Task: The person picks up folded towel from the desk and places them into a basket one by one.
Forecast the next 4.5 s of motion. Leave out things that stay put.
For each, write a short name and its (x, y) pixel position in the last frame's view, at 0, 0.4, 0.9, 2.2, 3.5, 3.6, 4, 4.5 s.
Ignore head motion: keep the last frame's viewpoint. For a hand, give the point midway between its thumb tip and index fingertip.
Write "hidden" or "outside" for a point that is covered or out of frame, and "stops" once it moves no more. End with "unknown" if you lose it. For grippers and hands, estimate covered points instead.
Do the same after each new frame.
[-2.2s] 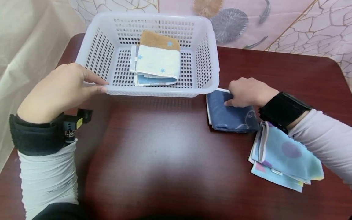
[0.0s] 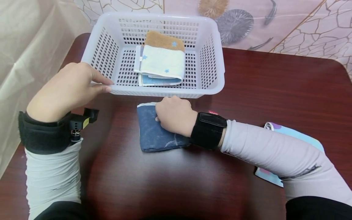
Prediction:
dark blue folded towel: (163, 127) (158, 123) (158, 123) (159, 123) (164, 131) (165, 133) (170, 142) (171, 139)
left hand: (116, 87) (117, 87) (117, 92) (141, 112) (163, 122) (164, 124) (166, 130) (165, 120)
right hand: (165, 117) (161, 114) (164, 112) (186, 111) (175, 118) (176, 120) (181, 126) (186, 118)

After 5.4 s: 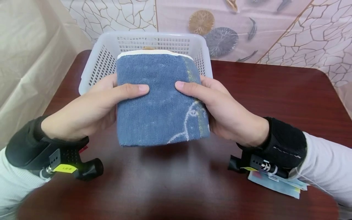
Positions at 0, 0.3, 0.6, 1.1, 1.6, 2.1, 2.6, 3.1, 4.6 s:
dark blue folded towel: (162, 98) (160, 81) (158, 70) (156, 58) (156, 48) (157, 46) (157, 44) (154, 50) (155, 63)
left hand: (154, 85) (153, 69) (152, 58) (150, 48) (149, 39) (149, 38) (150, 36) (150, 42) (149, 49)
right hand: (177, 85) (174, 71) (171, 61) (167, 48) (164, 40) (164, 36) (166, 37) (166, 44) (167, 56)

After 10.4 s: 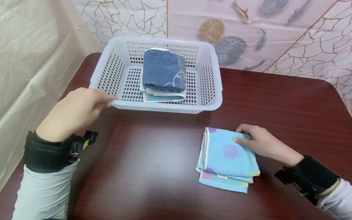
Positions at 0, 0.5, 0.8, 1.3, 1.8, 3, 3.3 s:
light blue towel with colored dots: (228, 158) (205, 158) (190, 159) (171, 160) (157, 160) stops
left hand: (117, 101) (117, 101) (117, 102) (117, 102) (118, 102) (142, 133) (142, 138)
right hand: (236, 138) (215, 137) (203, 138) (186, 137) (175, 137) (210, 139) (201, 141)

